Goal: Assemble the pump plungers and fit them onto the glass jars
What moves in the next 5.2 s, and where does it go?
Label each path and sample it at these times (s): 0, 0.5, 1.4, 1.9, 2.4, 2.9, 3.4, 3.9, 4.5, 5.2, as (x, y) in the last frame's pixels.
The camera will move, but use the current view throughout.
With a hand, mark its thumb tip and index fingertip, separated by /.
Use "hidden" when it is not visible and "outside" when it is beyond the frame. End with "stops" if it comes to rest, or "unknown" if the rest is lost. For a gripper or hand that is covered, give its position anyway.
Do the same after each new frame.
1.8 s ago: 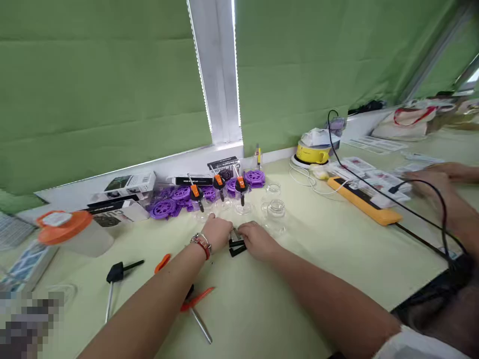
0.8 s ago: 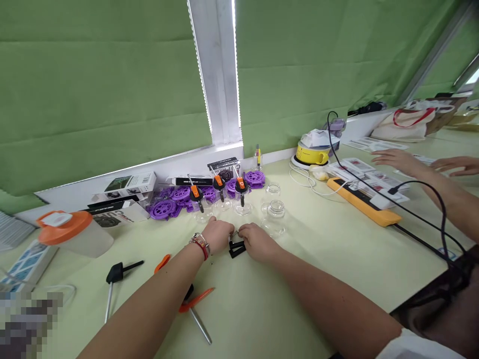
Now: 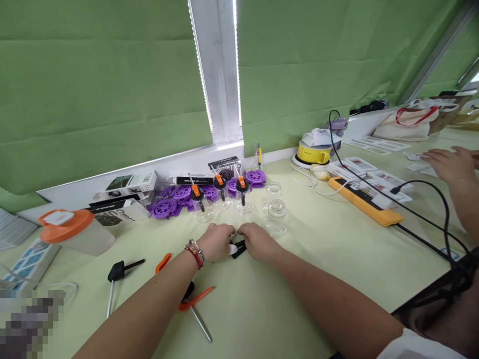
black pump head with metal spout: (189, 291) (189, 291) (189, 291) (189, 291) (189, 291) (189, 291) (189, 291) (189, 291) (194, 295) (197, 301)
orange pump lever: (196, 298) (196, 298) (196, 298) (196, 298) (196, 298) (196, 298) (196, 298) (196, 298) (202, 322) (197, 286)
black plastic pump tube: (239, 251) (242, 249) (241, 246) (242, 246) (241, 246) (242, 245) (242, 246) (234, 253) (220, 269) (220, 269)
left hand: (232, 247)/(234, 241) (239, 258)/(237, 243) (238, 254)/(241, 240) (238, 252)/(237, 244) (237, 251)/(238, 244) (237, 250)/(236, 244) (238, 250)/(238, 238) (183, 261)/(184, 255) (188, 311)/(198, 295) (201, 308)/(202, 299)
right hand: (248, 238)/(237, 238) (250, 238)/(240, 240) (253, 240)/(244, 239) (255, 240)/(248, 242) (252, 241)/(244, 240) (251, 240)/(243, 238) (250, 239)/(244, 240) (244, 239)/(235, 236) (207, 288)/(203, 284) (203, 323)/(213, 336)

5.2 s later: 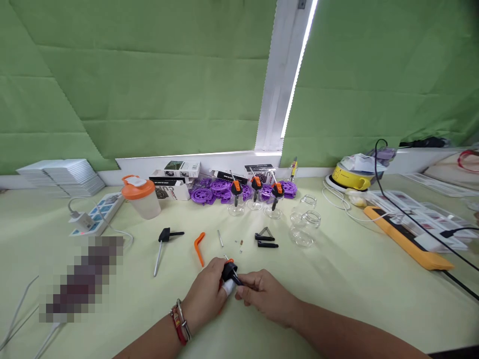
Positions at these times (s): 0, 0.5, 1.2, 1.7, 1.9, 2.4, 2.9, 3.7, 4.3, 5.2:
black pump head with metal spout: (229, 272) (234, 285) (212, 259) (217, 235) (239, 216) (229, 231) (147, 226) (161, 231) stops
orange pump lever: (229, 261) (239, 277) (201, 282) (201, 241) (184, 233) (202, 236) (195, 236) stops
short metal plunger rod: (234, 266) (237, 271) (223, 235) stops
black pump head with orange lever and spout: (278, 189) (278, 189) (278, 189) (278, 189) (278, 189) (278, 189) (277, 190) (294, 185) (204, 262) (200, 255)
clear glass jar: (274, 209) (274, 209) (274, 209) (274, 209) (274, 209) (274, 209) (273, 207) (286, 208) (207, 312) (203, 306)
black plastic pump tube: (275, 204) (275, 204) (275, 204) (275, 204) (275, 204) (275, 204) hidden hidden (205, 308) (203, 300)
left hand: (231, 280)/(232, 273) (227, 298)/(240, 289) (218, 270)/(220, 262) (201, 251)/(208, 239) (180, 241)/(186, 233) (208, 247)/(205, 230) (143, 242)/(143, 223) (160, 239)/(159, 232) (216, 260)/(219, 250) (211, 251)/(212, 246)
right hand: (238, 288)/(242, 302) (234, 266)/(238, 268) (230, 244)/(226, 247) (228, 244)/(233, 256) (245, 225)/(248, 237) (237, 239)/(244, 251) (271, 198)/(274, 188) (277, 194)/(290, 184) (247, 261)/(248, 272) (247, 257)/(241, 244)

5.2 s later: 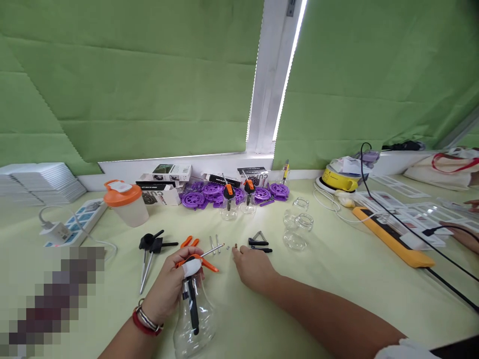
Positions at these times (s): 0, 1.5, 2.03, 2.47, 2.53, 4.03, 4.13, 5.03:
black pump head with orange lever and spout: (191, 265) (199, 273) (198, 273) (181, 263) (180, 262) (195, 270) stops
clear glass jar: (195, 321) (194, 335) (193, 335) (197, 313) (199, 310) (234, 282) (242, 279) (296, 262)
black plastic pump tube: (194, 314) (195, 331) (194, 331) (197, 307) (197, 304) (227, 278) (227, 277) (225, 271)
small metal nozzle tip: (223, 244) (239, 262) (240, 263) (237, 249) (236, 249) hidden hidden hidden
left hand: (202, 261)/(203, 255) (210, 270)/(215, 267) (210, 270)/(214, 267) (188, 253)/(197, 251) (188, 251)/(196, 249) (201, 258)/(205, 267) unknown
right hand: (241, 264)/(235, 251) (237, 256)/(241, 267) (238, 260)/(242, 262) (241, 255)/(241, 261) (242, 253)/(241, 258) (245, 319)/(233, 270) (246, 307)/(236, 262) (293, 279)/(296, 248)

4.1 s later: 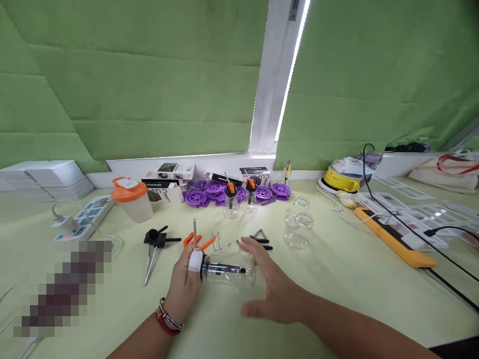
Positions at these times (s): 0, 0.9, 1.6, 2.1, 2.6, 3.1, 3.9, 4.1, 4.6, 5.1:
black pump head with orange lever and spout: (197, 261) (195, 262) (202, 267) (202, 267) (205, 264) (219, 282) (218, 264) stops
clear glass jar: (242, 271) (295, 257) (292, 238) (275, 221) (272, 217) stops
black plastic pump tube: (228, 270) (226, 265) (232, 278) (234, 280) (237, 259) (250, 274) (239, 263) (236, 260) stops
right hand: (246, 296)/(237, 255) (292, 273)/(296, 244) (289, 249)/(295, 230) (275, 230)/(285, 220) (251, 258)/(244, 243) (252, 266)/(252, 282) (243, 264)/(237, 252) (239, 263)/(234, 250) (238, 263)/(236, 257) (237, 262)/(235, 257)

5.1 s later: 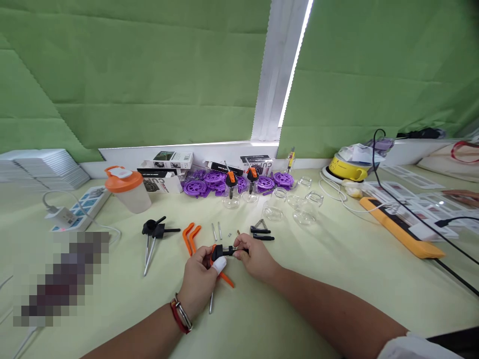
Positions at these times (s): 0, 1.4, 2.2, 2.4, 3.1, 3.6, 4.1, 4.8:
black pump head with orange lever and spout: (218, 253) (216, 256) (218, 269) (218, 269) (214, 264) hidden hidden hidden
black plastic pump tube: (236, 250) (242, 253) (252, 267) (247, 264) (256, 264) (254, 258) (258, 252) (260, 242)
left hand: (226, 259)/(222, 253) (226, 259)/(218, 248) (224, 278)/(222, 271) (224, 278)/(222, 272) (221, 268)/(217, 249) (238, 265)/(247, 257) (242, 252)/(245, 259) (229, 251)/(236, 258)
right hand: (237, 254)/(236, 248) (242, 256)/(241, 251) (252, 248)/(254, 251) (247, 253)/(241, 253) (260, 266)/(255, 265) (260, 254)/(258, 264) (265, 246)/(266, 258) (265, 245)/(268, 245)

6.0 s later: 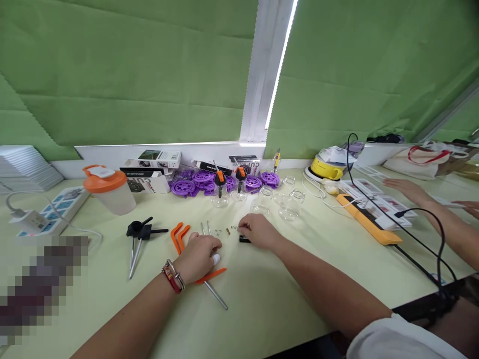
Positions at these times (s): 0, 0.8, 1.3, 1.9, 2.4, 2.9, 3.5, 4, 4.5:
small metal spring: (235, 228) (246, 219) (265, 219) (269, 227) (270, 226) (266, 226) (248, 220) (248, 219) (256, 219)
right hand: (240, 230)/(239, 233) (248, 218)/(246, 217) (266, 217)/(263, 217) (277, 230)/(273, 230) (286, 240)/(284, 241) (270, 230)/(266, 230) (251, 219)/(249, 219) (255, 220)/(250, 221) (258, 219)/(254, 220)

